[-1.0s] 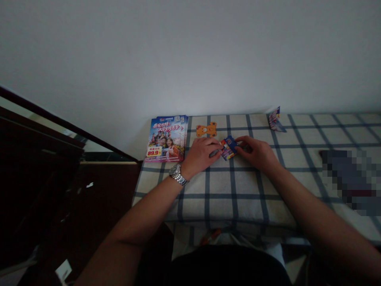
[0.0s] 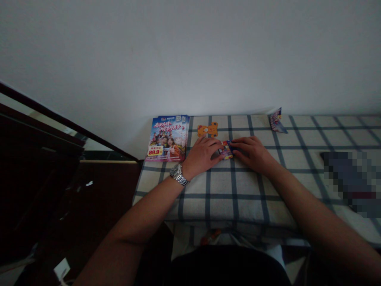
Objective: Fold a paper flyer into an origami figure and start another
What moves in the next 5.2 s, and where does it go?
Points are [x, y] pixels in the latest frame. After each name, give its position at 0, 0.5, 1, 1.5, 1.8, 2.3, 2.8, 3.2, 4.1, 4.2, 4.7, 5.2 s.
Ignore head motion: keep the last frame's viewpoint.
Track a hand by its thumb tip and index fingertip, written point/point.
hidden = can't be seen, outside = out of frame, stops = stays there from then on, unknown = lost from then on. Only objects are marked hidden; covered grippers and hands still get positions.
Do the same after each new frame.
left hand: [225, 156]/[225, 148] [218, 150]/[224, 145] [221, 150]/[226, 145] [227, 162]/[231, 154] [227, 161]/[229, 156] [228, 162]/[230, 158] [226, 157]/[224, 156] [223, 153]/[222, 151] [224, 149]/[221, 150] [224, 149]/[221, 150] [224, 149]/[222, 149] [227, 149]/[226, 144]
right hand: [234, 152]/[229, 146] [236, 152]/[231, 151] [234, 156]/[229, 154] [234, 156]/[230, 154] [235, 160]/[231, 156] [235, 158]/[232, 158] [235, 154]/[235, 155] [234, 151]/[234, 148] [233, 148]/[231, 148] [233, 147]/[230, 145] [230, 150]/[229, 143] [231, 149]/[236, 141]

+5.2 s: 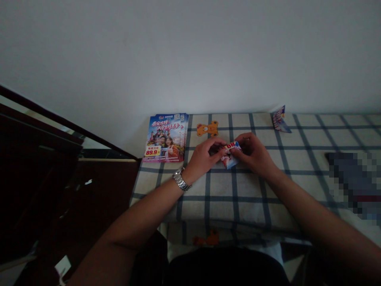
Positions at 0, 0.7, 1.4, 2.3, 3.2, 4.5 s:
right hand: [231, 151]/[237, 142] [231, 150]/[230, 152] [237, 146]/[235, 148] [237, 146]/[234, 147] [235, 146]/[233, 147] [234, 148]/[232, 150]

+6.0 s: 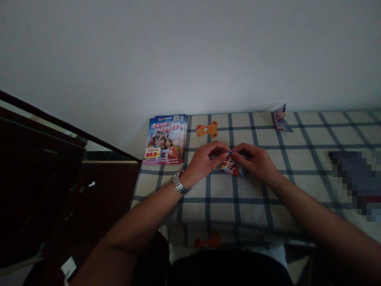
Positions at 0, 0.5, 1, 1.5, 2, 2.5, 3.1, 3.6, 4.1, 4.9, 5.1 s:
folded colorful paper flyer: [232, 163] [232, 159] [231, 159] [230, 154] [230, 155] [230, 154] [229, 152] [230, 154] stops
left hand: [229, 155]/[230, 152] [226, 152]/[224, 150] [227, 153]/[227, 150] [223, 149]/[222, 147] [224, 149]/[222, 147] [223, 149]/[221, 146] [222, 148]/[220, 145] [224, 150]/[223, 148] stops
right hand: [231, 155]/[230, 156] [233, 151]/[232, 151] [232, 151]/[231, 151] [237, 147]/[236, 146] [238, 146]/[237, 149] [240, 146]/[236, 147] [241, 144]/[240, 144] [236, 147]/[235, 149] [237, 146]/[234, 149] [234, 149]/[231, 151] [233, 149]/[233, 154]

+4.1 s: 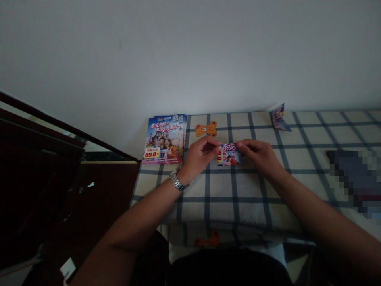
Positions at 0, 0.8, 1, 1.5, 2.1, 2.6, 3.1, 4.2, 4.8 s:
folded colorful paper flyer: [229, 155] [231, 154] [231, 154] [232, 154] [233, 154] [233, 152] [235, 153] [234, 150] [235, 148]
right hand: [236, 145]/[233, 148] [232, 148]/[230, 150] [231, 148]/[231, 153] [232, 147]/[230, 150] [231, 151]/[232, 153] stops

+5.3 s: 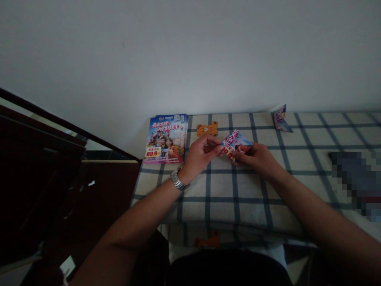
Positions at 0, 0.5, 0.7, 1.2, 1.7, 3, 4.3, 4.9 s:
folded colorful paper flyer: [235, 147] [234, 145] [234, 144] [232, 141] [229, 139] [228, 151] [224, 148] [223, 147]
left hand: [225, 149]/[218, 145] [225, 147]/[219, 144] [223, 146]/[218, 143] [223, 145]/[217, 143] [226, 151]/[219, 138] [230, 154]/[220, 157] [227, 150]/[223, 148] [226, 149]/[221, 147]
right hand: [231, 154]/[234, 156] [230, 153]/[232, 154] [231, 154]/[230, 153] [232, 155]/[232, 152] [237, 148]/[237, 146] [231, 155]/[232, 155] [234, 151]/[235, 154] [236, 149]/[235, 157]

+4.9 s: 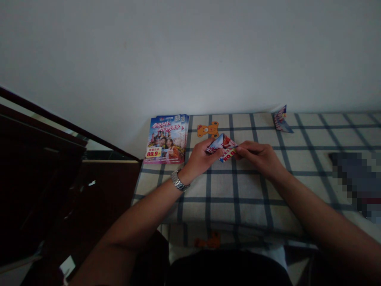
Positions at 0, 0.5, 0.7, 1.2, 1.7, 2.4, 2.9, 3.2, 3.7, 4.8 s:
folded colorful paper flyer: [224, 148] [230, 149] [231, 149] [233, 149] [239, 146] [239, 145] [235, 148] [234, 149] [228, 146] [228, 154]
left hand: [226, 149]/[222, 148] [232, 154]/[222, 157] [232, 154]/[225, 154] [230, 153]/[224, 157] [228, 152]/[226, 151] [225, 145]/[225, 153] [228, 151]/[226, 148] [230, 154]/[227, 152] [224, 149]/[222, 146] [221, 163]/[227, 155]
right hand: [237, 149]/[236, 158] [232, 154]/[234, 155] [233, 153]/[235, 154] [232, 153]/[235, 155] [237, 148]/[237, 150] [237, 148]/[235, 148] [234, 151]/[234, 153] [233, 153]/[234, 155] [236, 151]/[237, 146] [236, 158]/[230, 153]

